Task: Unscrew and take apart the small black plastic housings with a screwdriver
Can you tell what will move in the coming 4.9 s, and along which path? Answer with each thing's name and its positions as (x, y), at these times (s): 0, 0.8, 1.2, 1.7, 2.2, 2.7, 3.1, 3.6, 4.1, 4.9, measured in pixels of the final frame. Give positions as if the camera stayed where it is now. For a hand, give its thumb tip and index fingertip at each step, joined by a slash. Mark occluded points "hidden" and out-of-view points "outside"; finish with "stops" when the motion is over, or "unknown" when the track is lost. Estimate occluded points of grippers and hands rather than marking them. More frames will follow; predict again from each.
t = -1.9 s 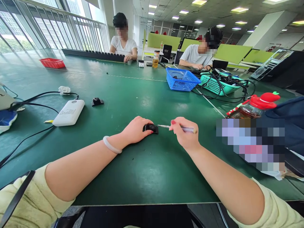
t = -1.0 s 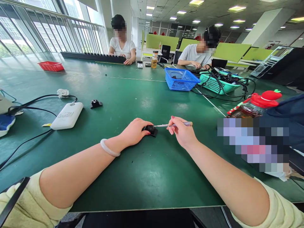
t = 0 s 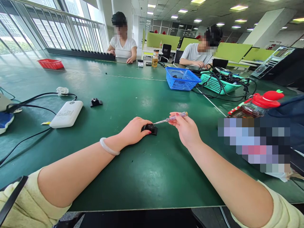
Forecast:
right hand: (175, 112)/(171, 114) (178, 113)/(181, 108) (176, 114)/(179, 108) (172, 114)/(175, 111) (174, 115)/(175, 108) (173, 114)/(176, 108) (177, 115)/(176, 104) (174, 114)/(176, 109) (174, 113)/(175, 113) (181, 111)/(182, 112)

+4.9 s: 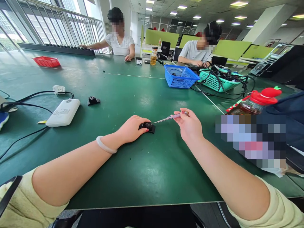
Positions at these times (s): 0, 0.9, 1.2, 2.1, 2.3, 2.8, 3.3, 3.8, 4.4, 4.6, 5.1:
right hand: (179, 109)/(180, 110) (180, 107)/(181, 110) (179, 106)/(181, 111) (177, 107)/(177, 110) (178, 107)/(177, 110) (178, 107)/(177, 110) (181, 107)/(180, 109) (178, 107)/(177, 111) (172, 112)/(174, 109) (171, 112)/(174, 109) (170, 113)/(173, 108)

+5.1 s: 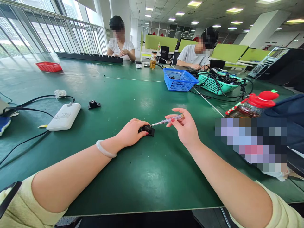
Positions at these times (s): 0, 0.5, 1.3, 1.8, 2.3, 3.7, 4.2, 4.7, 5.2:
clear-handled screwdriver: (169, 120) (171, 121) (169, 121) (169, 124) (163, 130) (152, 144) (152, 143) (150, 143) (151, 141)
right hand: (169, 117)/(171, 112) (175, 116)/(177, 113) (167, 119)/(172, 120) (171, 120)/(175, 117) (165, 131)/(161, 129) (155, 156)/(145, 162) (155, 155)/(145, 162) (152, 154)/(143, 163) (154, 151)/(146, 159)

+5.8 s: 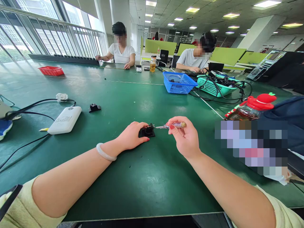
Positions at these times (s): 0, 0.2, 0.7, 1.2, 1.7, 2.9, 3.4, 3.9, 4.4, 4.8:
clear-handled screwdriver: (171, 126) (169, 128) (164, 136) (170, 128) (162, 131) (160, 132) (163, 137) (163, 135) (161, 134) (162, 131)
right hand: (170, 125)/(169, 123) (167, 128)/(165, 126) (163, 138)/(160, 136) (169, 128)/(168, 126) (161, 132)/(158, 122) (158, 133)/(153, 128) (160, 137)/(158, 133) (157, 136)/(159, 134) (158, 134)/(158, 133) (159, 131)/(158, 129)

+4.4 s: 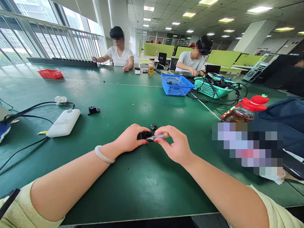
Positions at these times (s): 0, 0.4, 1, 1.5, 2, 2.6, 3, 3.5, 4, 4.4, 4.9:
clear-handled screwdriver: (160, 136) (161, 133) (164, 134) (163, 134) (169, 123) (163, 129) (167, 127) (169, 125) (169, 125) (168, 126) (169, 127)
black plastic housing: (145, 136) (146, 136) (146, 136) (146, 136) (148, 136) (147, 135) (142, 131) (115, 124) (91, 117) (88, 119) (89, 119)
left hand: (149, 141)/(150, 132) (149, 142)/(151, 132) (148, 140)/(151, 132) (148, 139)/(151, 131) (139, 126)/(145, 119) (151, 137)/(152, 126) (144, 131)/(146, 128) (99, 113)/(97, 110) (90, 107)/(86, 103) (87, 112)/(89, 110) (85, 116)/(88, 109)
right hand: (157, 136)/(157, 135) (158, 133)/(156, 131) (162, 132)/(161, 128) (160, 134)/(159, 131) (170, 123)/(169, 122) (161, 129)/(161, 128) (168, 125)/(167, 124) stops

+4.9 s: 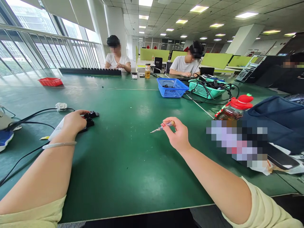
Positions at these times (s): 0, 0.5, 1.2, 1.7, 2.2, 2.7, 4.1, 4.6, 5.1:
left hand: (85, 120)/(88, 114) (86, 111)/(84, 115) (90, 114)/(83, 121) (94, 113)/(81, 120) (95, 114)/(84, 120) (95, 114)/(88, 117) unknown

